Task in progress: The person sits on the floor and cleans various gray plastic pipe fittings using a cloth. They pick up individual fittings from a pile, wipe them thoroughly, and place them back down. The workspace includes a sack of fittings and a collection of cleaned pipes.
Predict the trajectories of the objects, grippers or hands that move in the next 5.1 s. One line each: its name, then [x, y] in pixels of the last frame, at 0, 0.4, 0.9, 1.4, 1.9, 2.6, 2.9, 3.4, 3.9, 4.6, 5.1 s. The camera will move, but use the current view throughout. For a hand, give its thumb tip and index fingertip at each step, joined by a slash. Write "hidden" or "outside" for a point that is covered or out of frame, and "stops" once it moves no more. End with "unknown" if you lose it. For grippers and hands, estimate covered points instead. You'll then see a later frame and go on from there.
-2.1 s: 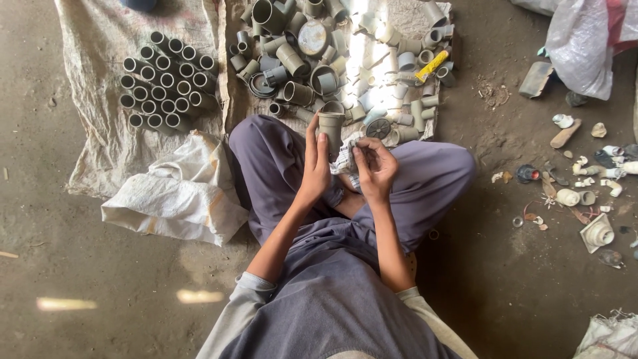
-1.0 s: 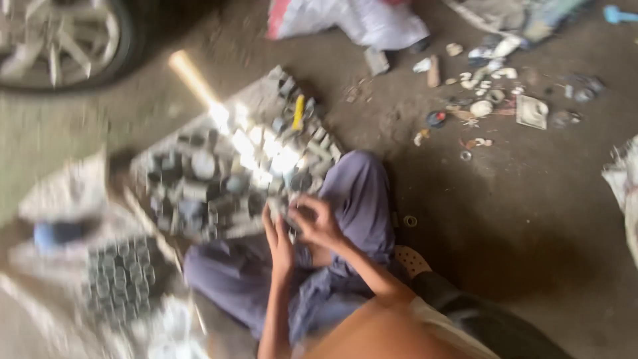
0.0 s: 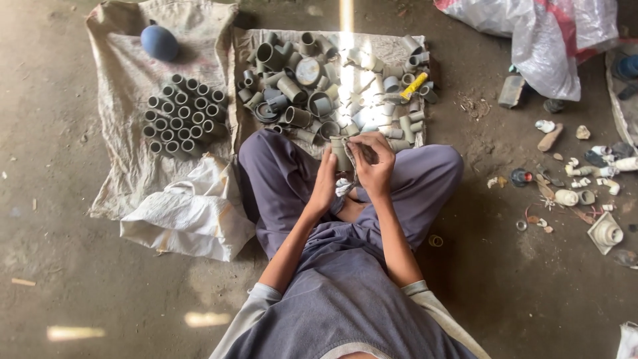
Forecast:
short gray pipe fitting: [340, 154] [329, 159] [310, 167] [302, 157] [274, 164] [208, 142] [211, 141] stops
white checkered cloth: [346, 182] [340, 192] [332, 191] [321, 193] [302, 198] [395, 170] [408, 160] [422, 157] [479, 129] [463, 133] [463, 132]
left hand: [334, 154]/[332, 142] [327, 162]/[321, 143] [317, 169]/[299, 145] [312, 161]/[291, 146] [280, 168]/[261, 154] [218, 142]/[202, 143] [222, 140]/[206, 146] [208, 132]/[218, 148] [289, 53]/[282, 32] [349, 73]/[347, 49] [346, 60]/[340, 48]
right hand: [349, 140]/[351, 140] [342, 146]/[342, 147] [326, 166]/[325, 161] [321, 166]/[315, 167] [290, 177]/[285, 170] [436, 143]/[437, 126] [462, 139]/[463, 120] [484, 135]/[487, 120] [551, 125]/[571, 117] [477, 133]/[481, 123] [477, 131]/[480, 121]

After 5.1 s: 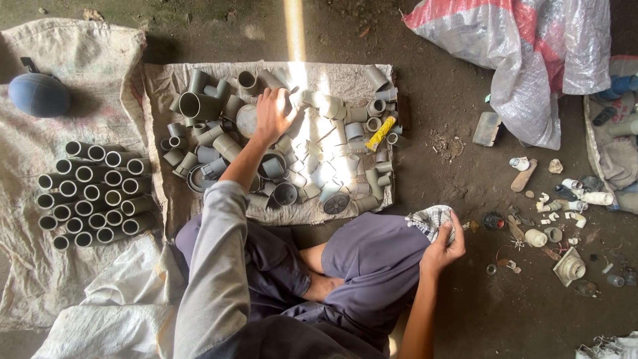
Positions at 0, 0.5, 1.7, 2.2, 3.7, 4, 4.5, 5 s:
white checkered cloth: [432, 221] [432, 223] [342, 342] [328, 341] [321, 326] [314, 330] [307, 327] [296, 317]
gray ribbed pipe coupling: [295, 101] [274, 112] [308, 307] [303, 315] [313, 305] [301, 302] [294, 294] [278, 271]
left hand: [296, 109]/[286, 96] [274, 122]/[258, 109] [296, 324]/[281, 295] [285, 343]/[286, 297] [307, 338]/[297, 318] [300, 322]/[295, 313] [290, 308]/[287, 300] [279, 293]/[260, 257]
right hand: [447, 222]/[450, 212] [449, 223]/[451, 211] [332, 308]/[338, 287] [333, 310]/[329, 297] [350, 296]/[341, 294] [335, 300]/[332, 290] [328, 297]/[326, 285] [297, 290]/[306, 277]

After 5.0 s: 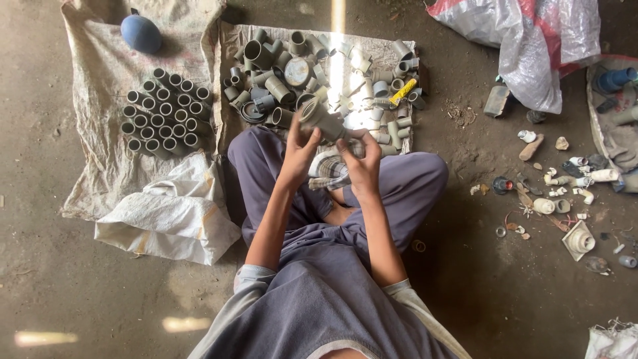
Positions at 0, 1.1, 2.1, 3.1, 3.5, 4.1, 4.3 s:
white checkered cloth: [330, 168] [324, 181] [335, 197] [344, 205] [353, 213] [338, 205] [340, 196]
gray ribbed pipe coupling: [322, 119] [330, 120] [338, 129] [365, 134] [365, 139] [327, 140] [319, 130]
left hand: [323, 127]/[311, 102] [343, 95]/[337, 107] [349, 113]/[352, 110] [391, 126]/[381, 136] [388, 131]/[383, 139] [347, 132]/[342, 133] [341, 124]/[329, 118]
right hand: [335, 140]/[342, 135] [334, 135]/[323, 152] [347, 140]/[327, 152] [360, 166]/[346, 170] [365, 171]/[353, 178] [326, 171]/[330, 179] [319, 160]/[321, 174]

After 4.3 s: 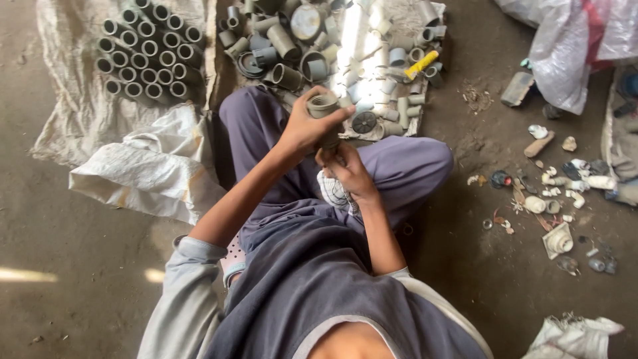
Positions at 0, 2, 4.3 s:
white checkered cloth: [338, 191] [367, 171] [357, 192]
gray ribbed pipe coupling: [325, 118] outside [360, 137]
left hand: [351, 115]/[339, 105] outside [145, 150]/[114, 150]
right hand: [321, 150]/[321, 165] [373, 127]/[374, 116] [349, 163]/[349, 162]

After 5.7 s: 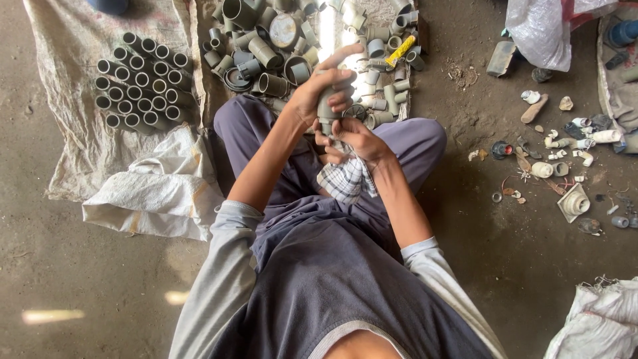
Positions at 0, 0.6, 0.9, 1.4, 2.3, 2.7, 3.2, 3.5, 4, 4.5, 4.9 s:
white checkered cloth: [346, 177] [343, 171] [350, 153] [329, 114] [339, 134] [348, 136] [355, 121] [354, 117] [351, 122] [348, 127] [346, 130]
gray ribbed pipe coupling: [328, 108] [340, 91] [310, 79] [293, 89] [317, 127] [328, 126] [331, 111] [335, 92] [341, 94] [339, 105] [329, 121]
left hand: [349, 80]/[364, 54] [361, 76]/[356, 55] [324, 63]/[313, 41] [298, 63]/[286, 52] [332, 121]/[341, 108] [348, 121]/[343, 129] [353, 100]/[346, 104] [361, 80]/[350, 83] [362, 75]/[351, 82] [358, 88]/[348, 96] [357, 107]/[352, 115]
right hand: [329, 133]/[316, 135] [331, 123]/[328, 132] [331, 131]/[327, 113] [326, 118]/[339, 96] [319, 148]/[313, 151] [330, 145]/[328, 146] [333, 126]/[330, 141] [344, 111]/[328, 124] [350, 109]/[336, 122] [347, 121]/[335, 137] [328, 140]/[331, 143]

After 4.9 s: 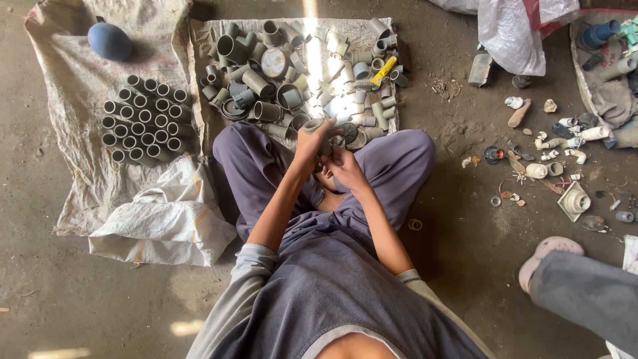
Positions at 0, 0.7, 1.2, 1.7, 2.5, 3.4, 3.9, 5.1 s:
gray ribbed pipe coupling: [316, 138] [313, 131] [315, 128] [317, 126] [317, 122] stops
left hand: [339, 122]/[336, 130] [331, 110]/[329, 122] [332, 107]/[329, 118] [329, 108]/[327, 119] [335, 106]/[330, 111] [338, 105]/[339, 110] [336, 109]/[334, 122] [339, 120]/[335, 117]
right hand: [317, 156]/[321, 158] [323, 146]/[322, 144] [328, 141]/[330, 143] [328, 145]/[328, 145] [323, 144]/[329, 138] [326, 140]/[323, 147] [325, 141]/[319, 152] [321, 142]/[320, 156]

